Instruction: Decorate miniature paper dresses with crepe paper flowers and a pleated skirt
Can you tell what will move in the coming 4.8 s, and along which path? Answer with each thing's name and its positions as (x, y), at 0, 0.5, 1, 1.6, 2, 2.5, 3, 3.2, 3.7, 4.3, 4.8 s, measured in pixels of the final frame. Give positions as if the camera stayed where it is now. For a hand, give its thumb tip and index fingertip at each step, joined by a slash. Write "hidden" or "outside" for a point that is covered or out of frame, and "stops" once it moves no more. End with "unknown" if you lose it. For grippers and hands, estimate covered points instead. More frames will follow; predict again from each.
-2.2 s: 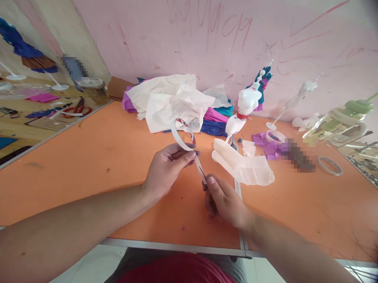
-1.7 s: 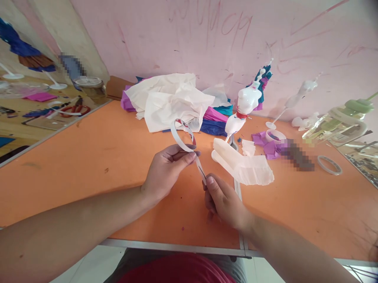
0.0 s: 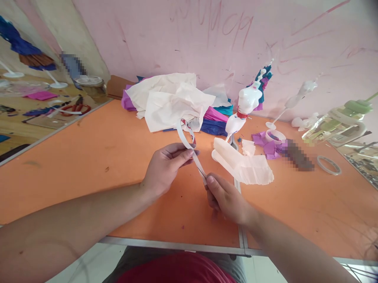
white tape roll: (186, 134) (173, 119) (186, 131) (186, 132) (186, 133) (189, 136) (191, 139) (192, 139) (192, 138) (189, 140) (192, 142)
left hand: (194, 150)/(195, 147) (179, 134)/(181, 132) (191, 147)/(192, 144) (192, 148)/(193, 144) (192, 149)/(193, 146) (194, 151)/(196, 148) (197, 154)/(198, 150) (198, 155)/(198, 150) (200, 159)/(200, 148) (199, 157)/(200, 151) (200, 159)/(202, 153)

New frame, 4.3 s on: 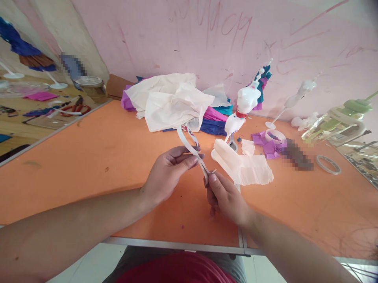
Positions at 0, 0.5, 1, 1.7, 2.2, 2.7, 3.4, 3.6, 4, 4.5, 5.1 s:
white tape roll: (188, 139) (190, 141) (191, 142) (193, 136) (216, 149) (217, 152) (214, 150) (204, 146) (192, 136) (193, 148) (197, 147)
yellow-handled thread snips: (208, 178) (209, 177) (210, 177) (224, 191) (217, 184) (212, 187) (209, 188) (218, 177) (224, 171) (280, 161) (325, 156)
thin white tape strip: hidden hidden hidden hidden hidden (198, 194) (194, 200) (195, 195) (208, 173) (253, 164) (304, 154)
thin white tape strip: hidden hidden hidden hidden hidden hidden hidden (199, 192) hidden hidden (306, 159)
left hand: (198, 156)/(199, 150) (199, 159)/(201, 153) (199, 159)/(201, 152) (194, 155)/(197, 147) (206, 179)/(210, 160) (209, 187)/(213, 162) (209, 188)/(214, 162) (208, 182)/(212, 157) (209, 168)/(203, 143) (189, 157)/(189, 159) (200, 162)/(197, 162)
right hand: (210, 174)/(207, 188) (210, 174)/(208, 188) (209, 174)/(211, 189) (221, 183)/(217, 197) (216, 175)/(221, 196) (211, 183)/(218, 198) (207, 183)/(221, 198) (213, 179)/(220, 188) (206, 178)/(209, 180) (264, 175)/(269, 174) (301, 165)/(302, 165)

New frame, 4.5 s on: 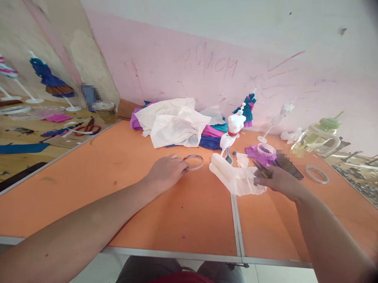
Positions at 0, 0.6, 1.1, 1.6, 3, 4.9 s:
white tape roll: (193, 162) (193, 161) (251, 159) hidden (241, 159) (241, 159)
yellow-handled thread snips: (264, 171) (299, 165) (311, 167) (293, 174) (269, 180) (269, 179)
thin white tape strip: (242, 174) (283, 165) (297, 163) (279, 176) (244, 189) (246, 189)
thin white tape strip: hidden (285, 169) (300, 167) (282, 179) hidden (277, 183)
left hand: (189, 170)/(189, 172) (198, 174)/(196, 174) (257, 172)/(255, 175) (275, 167)/(265, 172) (241, 191)/(240, 193) (239, 192)/(238, 192)
right hand: (252, 183)/(257, 182) (281, 173)/(283, 174) (297, 171)/(297, 171) (281, 182)/(283, 182) (269, 176)/(270, 172) (278, 182)/(281, 184)

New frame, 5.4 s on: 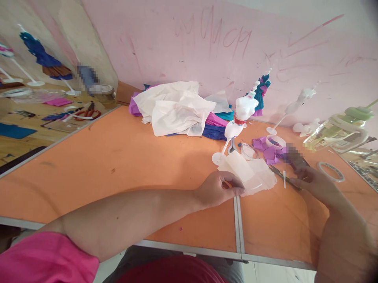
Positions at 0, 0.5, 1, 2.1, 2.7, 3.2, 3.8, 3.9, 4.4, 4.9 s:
thin white tape strip: (254, 189) (215, 169) (205, 164) (210, 178) (202, 176) (203, 177) (202, 179) (202, 179) (204, 175) (202, 178)
left hand: (244, 191)/(243, 191) (214, 170)/(212, 172) (196, 167)/(206, 168) (204, 180)/(209, 181) (202, 177)/(205, 178) (203, 178)/(205, 178) (203, 179)/(203, 181) stops
right hand: (292, 179)/(296, 175) (240, 155)/(230, 162) (220, 172)/(222, 162) (215, 174)/(215, 175) (207, 179)/(203, 178) (208, 179)/(205, 179) (206, 182)/(202, 181) (206, 181)/(202, 180) stops

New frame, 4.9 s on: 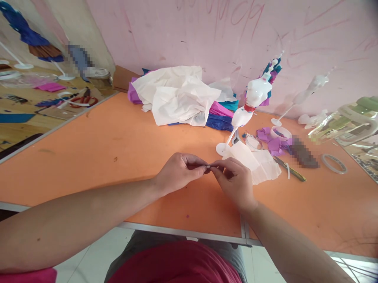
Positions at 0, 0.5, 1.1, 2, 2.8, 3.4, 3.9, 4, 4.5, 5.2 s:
thin white tape strip: (209, 167) (209, 171) (211, 173) (215, 175) (211, 175) (242, 157) hidden hidden hidden hidden
white mini mannequin with red waistband: (249, 108) (249, 108) (249, 108) (249, 108) (249, 108) (249, 108) (252, 109) (252, 109) (249, 111) (254, 114)
left hand: (208, 169)/(210, 169) (209, 172)/(208, 177) (209, 172)/(211, 173) (211, 175)/(213, 177) (206, 176)/(211, 177) (212, 134)/(214, 128) (250, 107)/(267, 91) (246, 113)/(266, 94) (251, 97)/(263, 100) (256, 96)/(265, 101)
right hand: (215, 169)/(212, 168) (211, 175)/(211, 170) (226, 169)/(220, 156) (219, 173)/(216, 175) (215, 174)/(213, 175) (247, 155)/(245, 157) (273, 105)/(267, 108) (267, 107)/(261, 110) (265, 107)/(260, 110) (272, 103)/(268, 107)

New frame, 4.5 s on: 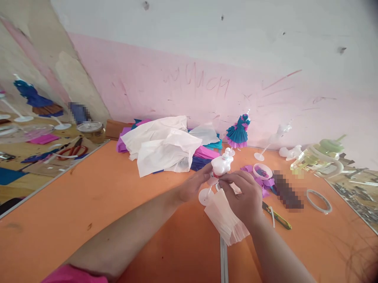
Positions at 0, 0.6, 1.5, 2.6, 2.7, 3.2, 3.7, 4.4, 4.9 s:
white mini mannequin with red waistband: (217, 176) (220, 180) (219, 184) (219, 181) (218, 181) (219, 182) (220, 183) (220, 184) (219, 187)
left hand: (211, 174)/(224, 171) (215, 174)/(227, 172) (216, 182)/(225, 176) (215, 178)/(225, 173) (216, 178)/(227, 177) (214, 178)/(224, 172) (215, 180)/(225, 171) (217, 184)/(226, 175) (214, 182)/(225, 178)
right hand: (224, 182)/(221, 184) (227, 183)/(224, 186) (224, 186)/(232, 197) (234, 184)/(233, 188) (236, 185)/(235, 191) (231, 187)/(229, 188) (231, 184)/(230, 186) (225, 186)/(232, 190) (228, 187)/(231, 188)

